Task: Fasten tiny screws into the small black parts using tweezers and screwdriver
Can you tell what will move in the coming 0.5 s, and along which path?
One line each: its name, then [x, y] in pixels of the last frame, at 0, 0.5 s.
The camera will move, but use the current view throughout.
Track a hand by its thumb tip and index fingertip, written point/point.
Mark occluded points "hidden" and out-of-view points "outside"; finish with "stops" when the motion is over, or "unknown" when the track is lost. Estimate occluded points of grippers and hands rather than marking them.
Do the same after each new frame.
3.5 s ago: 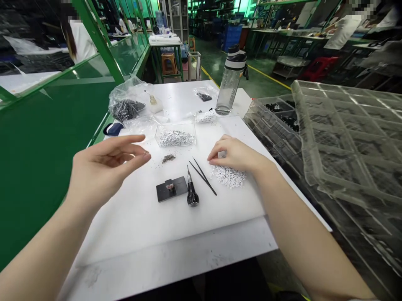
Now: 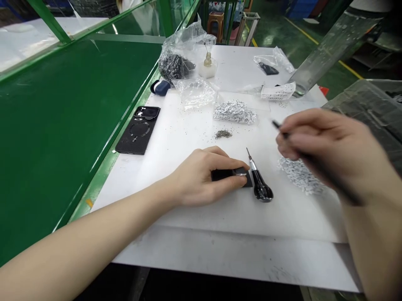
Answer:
black tweezers: [317, 164] [280, 120]
right hand: [286, 138]/[280, 132] [247, 123]/[245, 127]

